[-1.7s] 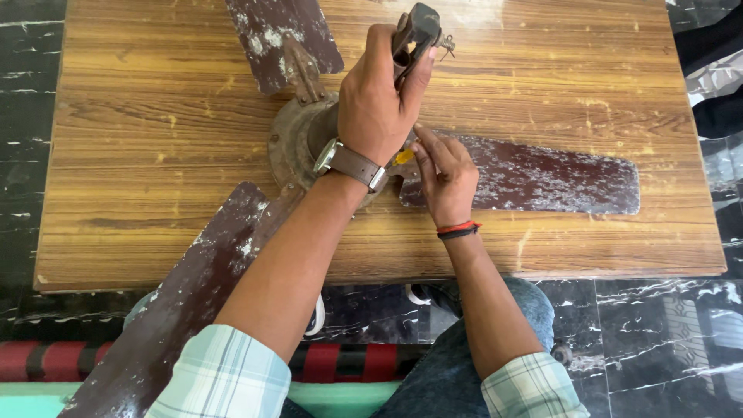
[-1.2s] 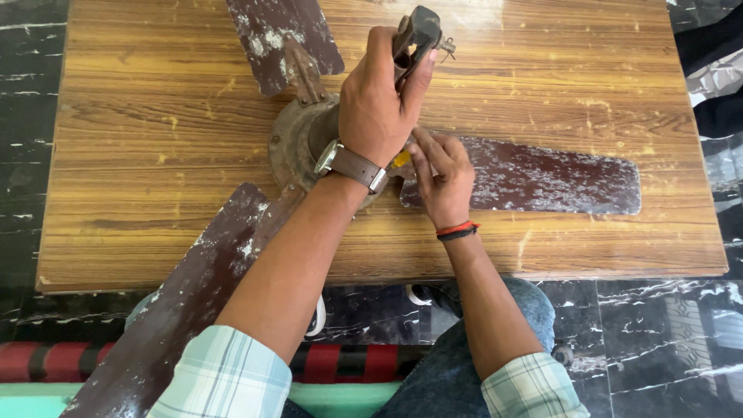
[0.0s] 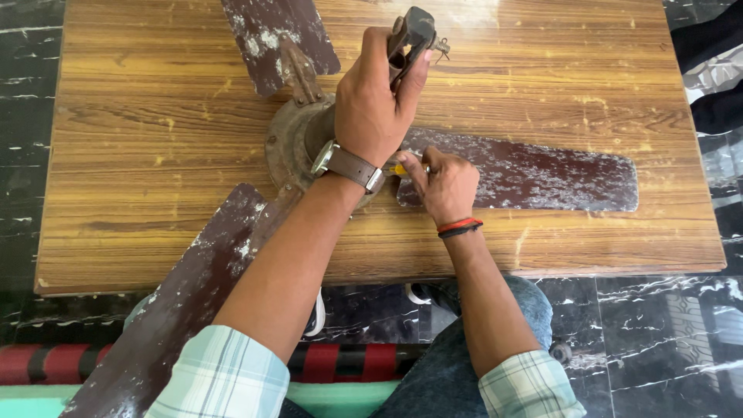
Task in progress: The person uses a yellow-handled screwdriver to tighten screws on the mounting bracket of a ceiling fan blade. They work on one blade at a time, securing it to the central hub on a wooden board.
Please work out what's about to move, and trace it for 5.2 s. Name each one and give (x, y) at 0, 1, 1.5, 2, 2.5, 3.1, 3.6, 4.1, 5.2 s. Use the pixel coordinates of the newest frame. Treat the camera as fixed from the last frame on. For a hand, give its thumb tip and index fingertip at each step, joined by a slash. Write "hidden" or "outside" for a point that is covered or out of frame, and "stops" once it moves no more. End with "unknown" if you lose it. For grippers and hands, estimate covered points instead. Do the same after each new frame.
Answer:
yellow-handled screwdriver: (405, 170) (411, 155) (413, 166) (406, 152) (401, 155) (405, 155) (402, 155) (404, 155) (410, 164)
right hand: (398, 157)/(430, 174) (394, 161)/(410, 150) (391, 164)/(420, 163) (394, 161)/(404, 138) (406, 154)/(408, 119) (407, 156)/(408, 131) (390, 160)/(413, 144) (395, 154)/(406, 140) (404, 149)/(427, 151)

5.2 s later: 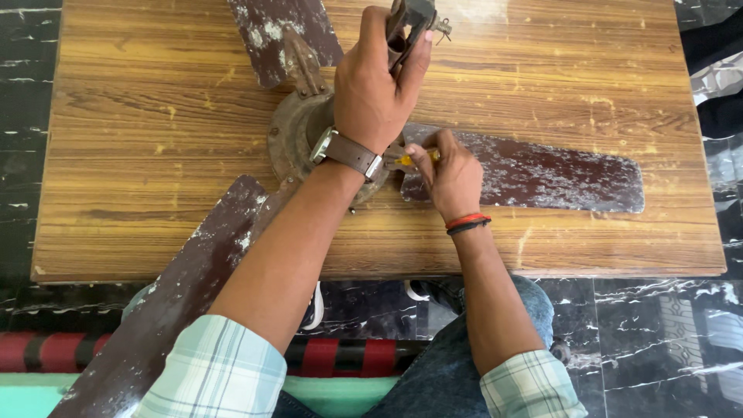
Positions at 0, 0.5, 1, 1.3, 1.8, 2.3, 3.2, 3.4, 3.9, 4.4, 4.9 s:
yellow-handled screwdriver: (412, 159) (412, 151) (413, 145) (413, 144) (415, 153) (361, 221) (359, 221) (359, 224) (421, 164) (425, 150) (408, 150)
small dark screw: (352, 210) (352, 210) (352, 210) (352, 210) (352, 210) hidden hidden hidden (401, 168) (408, 146) hidden
left hand: (429, 38)/(399, 29) (427, 37)/(397, 29) (432, 39)/(402, 33) (429, 38)/(399, 28) (416, 31)/(391, 2) (422, 30)/outside (422, 29)/outside (421, 32)/(392, 3) (422, 28)/outside (423, 27)/outside (428, 35)/outside
right hand: (407, 144)/(430, 146) (416, 153)/(414, 140) (410, 143)/(430, 141) (411, 141)/(432, 140) (408, 165)/(407, 158) (365, 219)/(364, 218) (365, 215)/(363, 218) (362, 219)/(367, 223) (401, 166)/(409, 173) (408, 151)/(412, 141) (401, 153)/(398, 141)

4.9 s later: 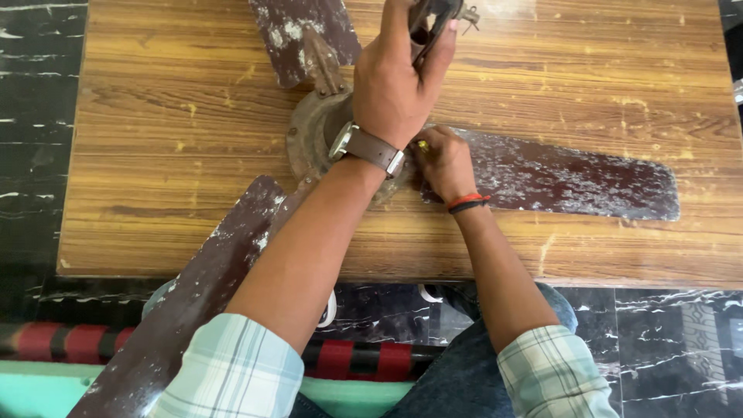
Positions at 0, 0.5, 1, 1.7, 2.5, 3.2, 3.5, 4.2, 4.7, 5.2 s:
left hand: (453, 28)/outside (457, 40)/(426, 26) (459, 37)/(429, 2) (458, 39)/(429, 1) (459, 41)/(429, 3) (456, 44)/(427, 11) (461, 46)/(433, 9) (460, 48)/(434, 13) (459, 52)/(435, 19) (460, 52)/(431, 10)
right hand: (417, 149)/(415, 137) (413, 160)/(412, 156) (413, 149)/(418, 141) (409, 148)/(413, 135) (407, 148)/(416, 139) (409, 159)/(407, 148) (406, 153)/(410, 147) stops

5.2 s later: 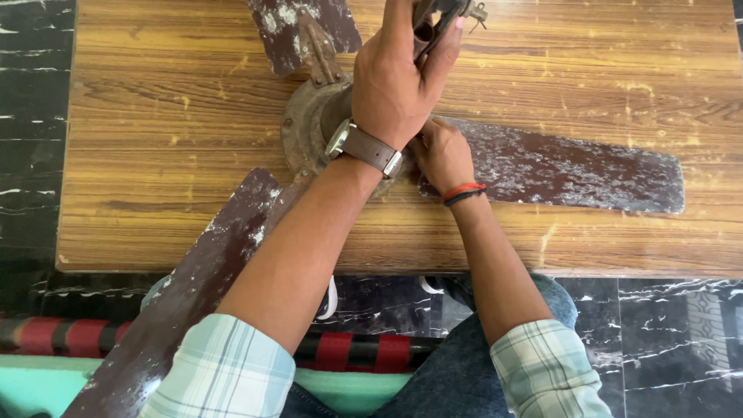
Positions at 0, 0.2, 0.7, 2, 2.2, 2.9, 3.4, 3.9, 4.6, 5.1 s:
right hand: (411, 137)/(418, 132) (411, 139)/(417, 131) (405, 137)/(414, 133) (406, 132)/(414, 131) (406, 132)/(414, 128) (405, 136)/(419, 130) (403, 139)/(411, 129) (407, 128)/(416, 124) (453, 83)/(443, 81) (432, 103)/(433, 74)

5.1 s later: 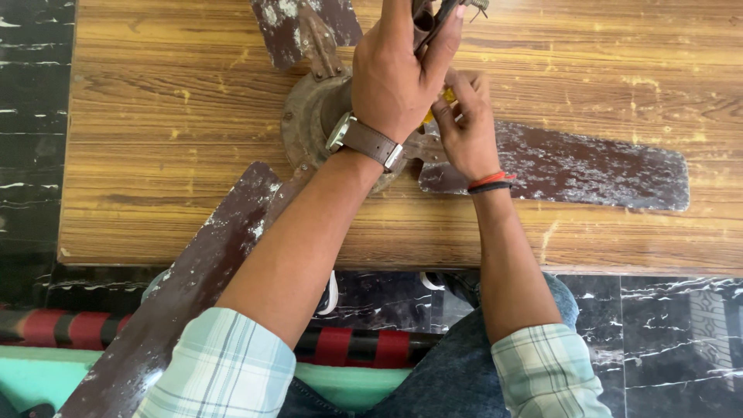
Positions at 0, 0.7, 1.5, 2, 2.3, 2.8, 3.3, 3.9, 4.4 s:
left hand: (459, 19)/outside (459, 17)/outside (458, 24)/outside (462, 20)/(432, 7) (460, 21)/(431, 8) stops
right hand: (433, 100)/(434, 72) (431, 105)/(428, 79) (431, 111)/(436, 83) (436, 110)/(442, 79) (435, 110)/(435, 83) (431, 112)/(433, 94) (432, 108)/(445, 63) (434, 111)/(438, 83) (435, 110)/(445, 80)

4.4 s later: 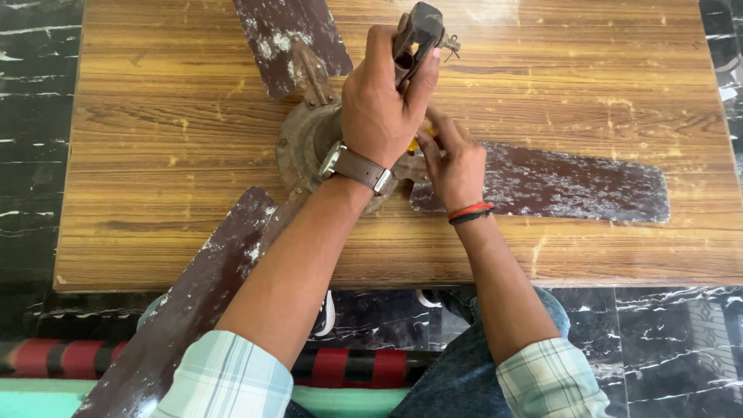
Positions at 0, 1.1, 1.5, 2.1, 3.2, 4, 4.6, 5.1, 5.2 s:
right hand: (419, 133)/(427, 104) (422, 129)/(424, 106) (421, 126)/(439, 109) (422, 125)/(426, 100) (413, 139)/(424, 113) (414, 142)/(417, 121) (424, 122)/(442, 119) (410, 138)/(421, 132) (415, 138)/(422, 130)

